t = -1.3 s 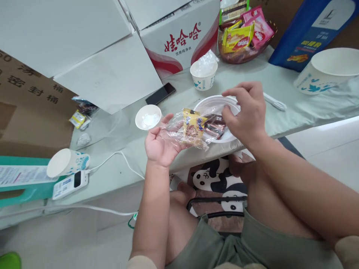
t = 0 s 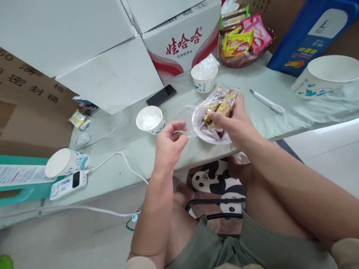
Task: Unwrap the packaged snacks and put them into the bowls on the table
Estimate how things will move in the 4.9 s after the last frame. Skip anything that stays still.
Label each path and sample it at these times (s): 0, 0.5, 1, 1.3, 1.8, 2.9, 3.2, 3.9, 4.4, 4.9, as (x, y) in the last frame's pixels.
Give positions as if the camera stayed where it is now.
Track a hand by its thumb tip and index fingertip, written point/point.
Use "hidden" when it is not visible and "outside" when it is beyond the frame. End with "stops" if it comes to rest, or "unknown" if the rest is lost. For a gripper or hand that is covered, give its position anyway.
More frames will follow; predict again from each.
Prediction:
yellow snack packets: (221, 107) (232, 99) (212, 124) (202, 136) (213, 120) (212, 117) (195, 95) stops
clear plastic wrap: (209, 111) (200, 110) (208, 121) (188, 143) (172, 142) (190, 151) (190, 140) (201, 121) (211, 111) (186, 127)
left hand: (188, 138)/(186, 126) (157, 126)/(155, 123) (204, 133)/(199, 125) (172, 118)/(177, 130) (132, 117)/(141, 126) (158, 113)/(165, 126) (148, 114)/(155, 126) (173, 124)/(165, 113) (179, 120)/(167, 117) (148, 122)/(143, 123)
right hand: (208, 114)/(220, 94) (220, 109)/(230, 84) (205, 135)/(205, 108) (196, 152)/(190, 126) (203, 132)/(200, 114) (209, 119)/(206, 109) (223, 104)/(219, 101) (216, 107)/(217, 113) (227, 104)/(228, 108) (250, 104)/(254, 97)

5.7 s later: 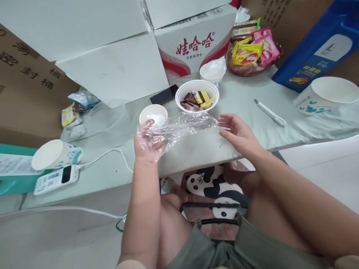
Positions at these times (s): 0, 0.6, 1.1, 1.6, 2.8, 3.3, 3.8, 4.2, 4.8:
clear plastic wrap: (181, 129) (199, 142) (206, 140) (213, 146) (207, 131) (206, 132) (211, 136) (203, 150) (201, 139)
left hand: (152, 118)/(151, 125) (164, 124)/(164, 127) (168, 127)/(169, 123) (168, 137)/(165, 138) (172, 120)/(157, 114) (178, 120)/(175, 126) (185, 134)/(172, 139) (194, 144)/(179, 139) (202, 136)/(201, 134)
right hand: (217, 132)/(218, 117) (218, 127)/(221, 123) (236, 126)/(231, 124) (261, 121)/(255, 130) (234, 128)/(241, 117) (234, 128)/(241, 118) (241, 131)/(246, 118) (209, 149)/(205, 134) (206, 135)/(208, 136)

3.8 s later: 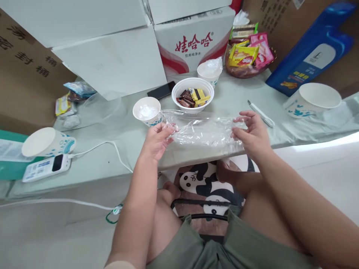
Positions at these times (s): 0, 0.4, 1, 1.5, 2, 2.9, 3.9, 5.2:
clear plastic wrap: (202, 131) (193, 144) (192, 134) (189, 145) (193, 135) (189, 143) (157, 126) (145, 113)
left hand: (176, 127)/(164, 132) (183, 136)/(170, 131) (193, 130)/(192, 129) (183, 130)/(182, 132) (185, 132)/(178, 123) (177, 131)/(178, 137) (153, 130)/(155, 133) (136, 122)/(133, 115)
right hand: (230, 128)/(236, 116) (198, 143)/(196, 129) (197, 130)/(199, 131) (203, 128)/(202, 130) (199, 132)/(202, 122) (201, 132)/(201, 144) (156, 131)/(159, 121) (145, 114)/(145, 117)

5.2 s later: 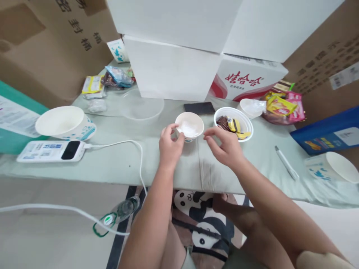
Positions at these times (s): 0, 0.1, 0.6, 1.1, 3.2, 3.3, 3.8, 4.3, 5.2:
brown cocoa snack packets: (110, 79) (110, 79) (110, 79) (107, 83) (206, 144) (205, 145) (229, 155) (226, 153) (213, 143)
clear plastic wrap: hidden hidden hidden (101, 82) (214, 147) (216, 147) (236, 157) (237, 156) (222, 146)
light blue snack packet: (119, 75) (119, 75) (119, 75) (115, 80) (226, 160) (226, 157) hidden hidden (253, 159)
white utility knife: (287, 163) (287, 163) (287, 163) (287, 163) (287, 163) (287, 163) (287, 163) (285, 159) (257, 172)
left hand: (181, 134)/(180, 127) (177, 133)/(174, 127) (152, 135)/(148, 127) (125, 129)/(124, 127) (218, 148)/(203, 131) (219, 144)/(201, 130) (238, 157)/(233, 149) (238, 162)/(231, 146) (220, 150)/(208, 137)
right hand: (207, 136)/(203, 137) (207, 136)/(206, 139) (146, 115)/(163, 114) (111, 90)/(101, 76) (222, 163)/(220, 151) (224, 161)/(221, 151) (266, 159)/(267, 152) (285, 162)/(283, 157) (255, 172)/(249, 175)

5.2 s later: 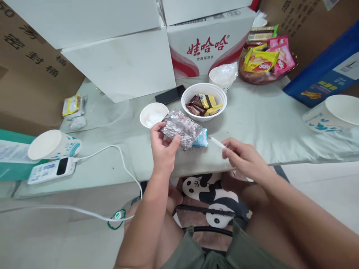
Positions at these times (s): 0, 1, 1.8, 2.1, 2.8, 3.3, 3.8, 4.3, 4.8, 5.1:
brown cocoa snack packets: (181, 129) (206, 143) (212, 147) (205, 148) (208, 150) (208, 150) (207, 150) (202, 155) (205, 148) (215, 145)
clear plastic wrap: (182, 130) (205, 143) (202, 149) (202, 148) (205, 150) (204, 151) (200, 154) (192, 160) (195, 160) (196, 170)
white utility knife: (223, 147) (247, 139) stops
left hand: (180, 135)/(166, 126) (190, 136)/(189, 136) (185, 148)/(190, 141) (188, 137)/(187, 131) (187, 149)/(187, 140) (186, 149)/(185, 151) (187, 160)/(184, 147) (192, 141)/(194, 147) (192, 141)/(194, 147) (188, 137)/(196, 143)
right hand: (222, 148)/(220, 153) (218, 143)/(218, 128) (228, 148)/(220, 146) (224, 152)/(224, 154) (229, 153)/(223, 145) (224, 162)/(221, 166) (221, 159)/(214, 145) (207, 162)/(197, 149) (210, 157)/(203, 135) (209, 155)/(209, 132)

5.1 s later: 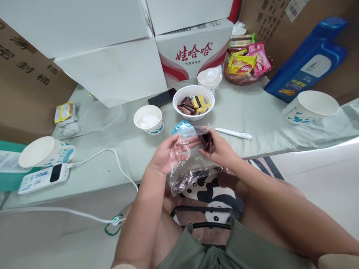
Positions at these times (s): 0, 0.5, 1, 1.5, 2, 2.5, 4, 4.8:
brown cocoa snack packets: (206, 141) (242, 122) (189, 102) stops
clear plastic wrap: (190, 164) (197, 156) (178, 159) (183, 158) (197, 148) (193, 136) (201, 149) (196, 150)
left hand: (180, 134)/(188, 139) (161, 135)/(154, 143) (155, 137)/(151, 144) (156, 138)/(150, 144) (152, 130)/(148, 141) (141, 123)/(153, 131) (157, 136)/(157, 138) (167, 137)/(164, 127)
right hand: (201, 151)/(200, 129) (238, 119)/(230, 109) (197, 94)/(201, 72) (201, 144)/(207, 142) (235, 125)/(230, 121) (218, 136)/(215, 126) (235, 131)/(240, 134) (223, 152)/(220, 142)

